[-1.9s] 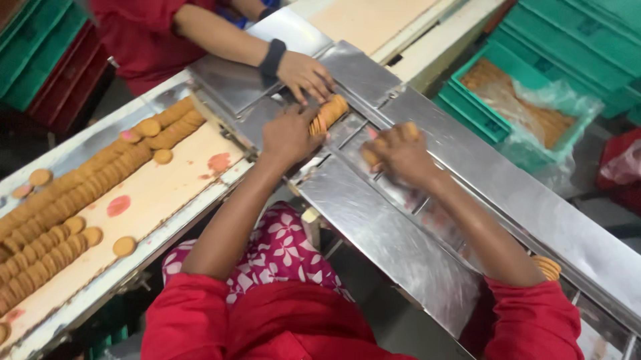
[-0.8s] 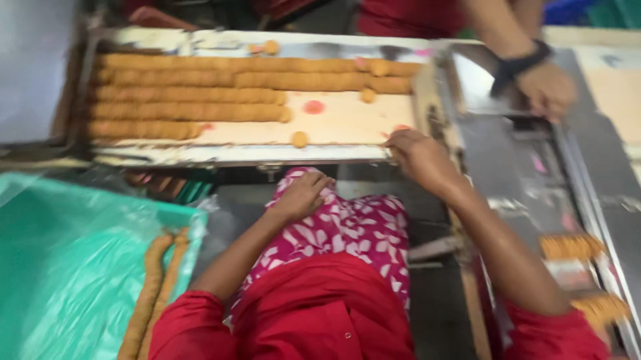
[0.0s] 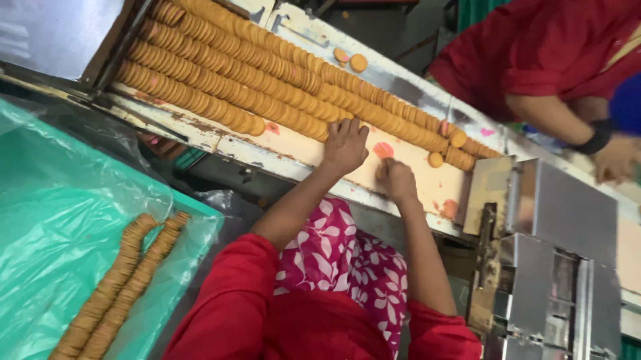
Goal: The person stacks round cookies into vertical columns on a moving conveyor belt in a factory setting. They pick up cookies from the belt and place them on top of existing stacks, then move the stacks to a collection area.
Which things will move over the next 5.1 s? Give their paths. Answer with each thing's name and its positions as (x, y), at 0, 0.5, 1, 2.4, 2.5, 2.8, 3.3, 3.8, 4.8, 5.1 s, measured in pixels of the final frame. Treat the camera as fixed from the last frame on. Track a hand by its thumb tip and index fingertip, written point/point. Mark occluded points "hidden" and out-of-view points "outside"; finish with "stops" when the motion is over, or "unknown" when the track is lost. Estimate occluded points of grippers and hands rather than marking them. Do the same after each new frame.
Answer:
stack of round cookies: hidden (290, 122) (334, 170) outside outside outside outside hidden hidden hidden
stack of round cookies: hidden (332, 141) (377, 181) outside outside outside outside hidden hidden hidden
round cookie: hidden hidden hidden hidden hidden hidden (516, 271) (413, 163) hidden hidden
left hand: (363, 146)/(364, 132) (292, 125)/(301, 114) (348, 189)/(351, 160) (581, 305)/(597, 281) (595, 320)/(608, 297) (576, 320)/(615, 309) (512, 271)/(537, 243) (325, 149)/(337, 132) (338, 135)/(348, 121) (345, 145)/(357, 122)
right hand: (380, 166)/(383, 161) (340, 162)/(352, 138) (349, 190)/(365, 164) (564, 348)/(582, 327) (555, 352)/(568, 327) outside (529, 290)/(538, 263) (413, 168)/(410, 160) (369, 157)/(380, 133) (363, 155)/(377, 132)

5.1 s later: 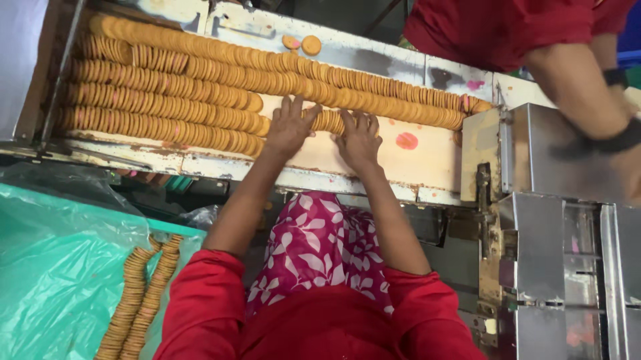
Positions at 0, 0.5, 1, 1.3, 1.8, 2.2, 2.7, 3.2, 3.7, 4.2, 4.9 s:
stack of round cookies: (301, 119) (307, 137) (435, 174) (603, 260) outside outside hidden hidden hidden hidden hidden
stack of round cookies: (345, 123) (346, 139) (526, 191) outside outside outside hidden hidden hidden hidden hidden
round cookie: hidden hidden hidden hidden hidden hidden (354, 185) (307, 148) hidden hidden hidden
stack of round cookies: hidden hidden hidden hidden hidden hidden (228, 148) (213, 136) (238, 148) (253, 150) (288, 160)
stack of round cookies: hidden hidden hidden hidden hidden hidden (281, 160) (274, 147) (281, 153) (302, 150) outside
left hand: (310, 133)/(317, 107) (332, 156)/(329, 126) (422, 182)/(426, 145) (569, 259)/(576, 219) (625, 283)/(602, 245) (526, 312)/(557, 288) (327, 236)/(334, 218) (199, 137)/(200, 122) (260, 160)/(252, 129) (283, 161)/(275, 132) (292, 165)/(284, 135)
right hand: (333, 140)/(342, 112) (332, 155)/(337, 128) (487, 192)/(509, 160) (618, 331)/(639, 301) outside outside (349, 182)/(348, 175) (294, 153)/(314, 139) (288, 167)/(295, 136) (287, 164)/(290, 135) (595, 258)/(635, 238)

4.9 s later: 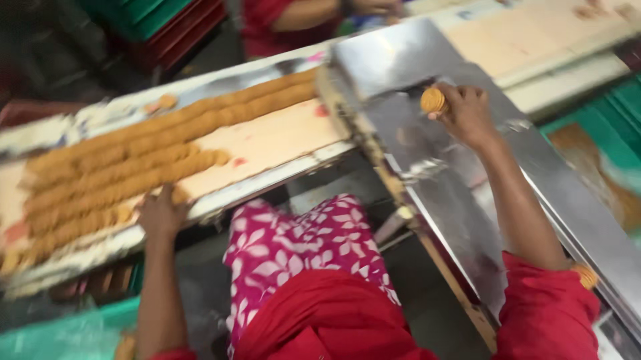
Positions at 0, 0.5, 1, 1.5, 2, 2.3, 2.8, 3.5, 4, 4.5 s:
stack of round cookies: (174, 198) (442, 114) (487, 152) (509, 197) hidden hidden hidden hidden hidden hidden
stack of round cookies: (435, 100) (492, 152) (551, 220) (551, 220) hidden hidden hidden hidden hidden hidden
round cookie: hidden hidden (545, 134) (329, 162) (225, 153) hidden hidden hidden hidden hidden
stack of round cookies: hidden hidden hidden (157, 183) (128, 185) (139, 182) (166, 182) (160, 180) (174, 191) (164, 194)
stack of round cookies: hidden hidden hidden (209, 161) (209, 161) (212, 164) (226, 166) (216, 168) stops
left hand: (194, 202)/(172, 184) (425, 129)/(421, 99) (455, 158)/(450, 128) (289, 230)/(285, 207) (135, 203)/(124, 186) (138, 188)/(134, 179) (199, 182)/(166, 163) (218, 169)/(182, 160) (205, 196)/(184, 172) (204, 195)/(185, 175)
right hand: (430, 117)/(437, 86) (476, 149)/(459, 125) (551, 138)/(546, 108) (331, 159)/(326, 156) (228, 165)/(227, 142) (219, 170)/(208, 148) (229, 173)/(219, 148) (253, 155)/(256, 144) (222, 186)/(209, 158) (204, 195)/(196, 171)

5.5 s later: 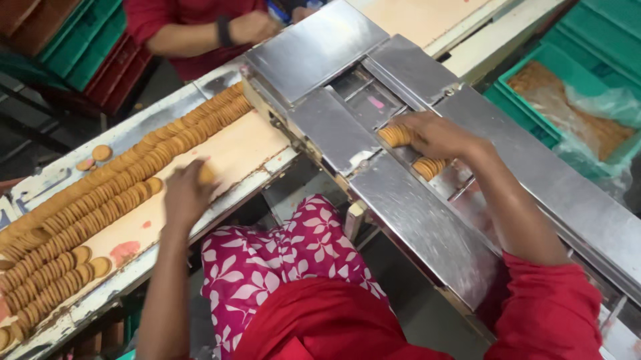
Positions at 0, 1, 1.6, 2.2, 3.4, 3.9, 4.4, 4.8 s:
stack of round cookies: (204, 175) (421, 164) hidden hidden hidden hidden hidden hidden
stack of round cookies: (399, 135) (459, 201) hidden hidden hidden hidden hidden hidden
stack of round cookies: hidden hidden (72, 235) (32, 249) (110, 226) (132, 217) (208, 163) (402, 100)
stack of round cookies: hidden hidden (122, 203) (98, 218) (172, 191) (194, 139) (385, 127) (407, 130)
left hand: (218, 186)/(203, 163) (300, 228)/(297, 199) (150, 257)/(126, 243) (58, 247)/(51, 238) (168, 215)/(143, 201) (166, 217)/(144, 202) (224, 170)/(204, 146) (398, 114)/(386, 91)
right hand: (411, 141)/(392, 119) (399, 112)/(392, 95) (188, 190)/(178, 174) (132, 215)/(113, 196) (179, 213)/(161, 192) (204, 154)/(191, 124) (387, 141)/(378, 115) (441, 104)/(420, 81)

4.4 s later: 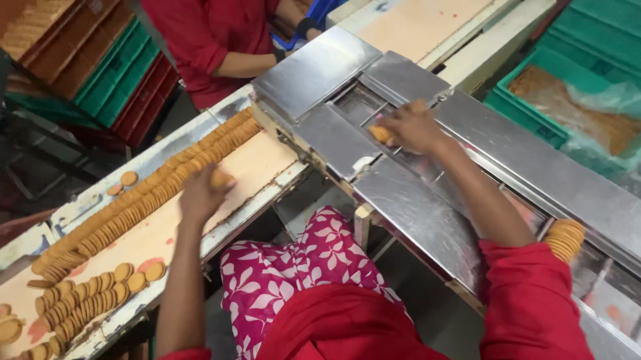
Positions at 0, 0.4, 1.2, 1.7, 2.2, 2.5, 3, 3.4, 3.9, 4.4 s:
stack of round cookies: (217, 179) (394, 106) (411, 168) hidden hidden hidden hidden hidden hidden hidden
stack of round cookies: (384, 133) (405, 134) (405, 134) hidden hidden hidden hidden hidden hidden hidden
round cookie: hidden hidden (276, 166) (167, 260) hidden hidden hidden hidden hidden hidden
stack of round cookies: hidden hidden hidden (78, 317) (71, 322) (61, 324) (72, 317) (140, 262) (147, 261) (193, 154)
left hand: (234, 186)/(214, 165) (394, 120)/(381, 99) (261, 165)/(269, 153) (166, 274)/(160, 267) (140, 288)/(98, 288) (123, 283)/(89, 290) (56, 338)/(44, 323) (148, 275)/(124, 258) (164, 268)/(142, 255) (163, 262)/(157, 259)
right hand: (386, 147)/(375, 122) (435, 106)/(412, 87) (282, 167)/(261, 152) (167, 257)/(158, 259) (145, 278)/(143, 261) (130, 269)/(129, 262) (114, 311)/(89, 288) (178, 243)/(150, 240) (167, 268)/(148, 253) (223, 157)/(211, 133)

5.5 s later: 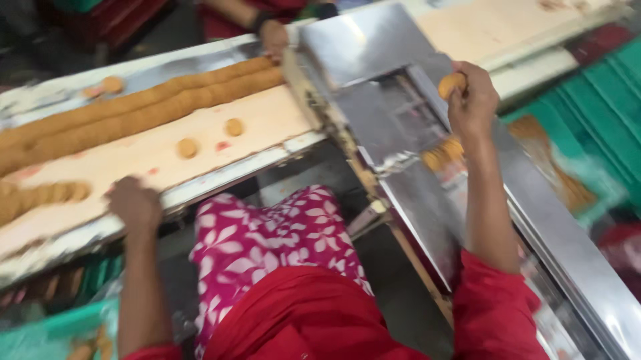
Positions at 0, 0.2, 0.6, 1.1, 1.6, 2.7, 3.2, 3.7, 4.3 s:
round cookie: (452, 86) (284, 136) (118, 218) (125, 186) hidden hidden hidden hidden hidden
stack of round cookies: (45, 194) (45, 194) (45, 194) (55, 202) (72, 194) (152, 200) (168, 199) (169, 205) (179, 203)
left hand: (150, 190)/(143, 178) (191, 182)/(189, 169) (114, 220)/(106, 207) (87, 196)/(45, 183) (23, 208)/outside (140, 220)/(108, 196) (128, 222)/(115, 206) (133, 224)/(126, 217) (129, 218)/(123, 212)
right hand: (447, 89)/(447, 68) (293, 132)/(281, 119) (133, 207)/(117, 201) (120, 188)/(111, 175) (52, 207)/(45, 181) (135, 222)/(121, 198) (148, 220)/(135, 197) (156, 222)/(136, 202) (161, 224)/(145, 202)

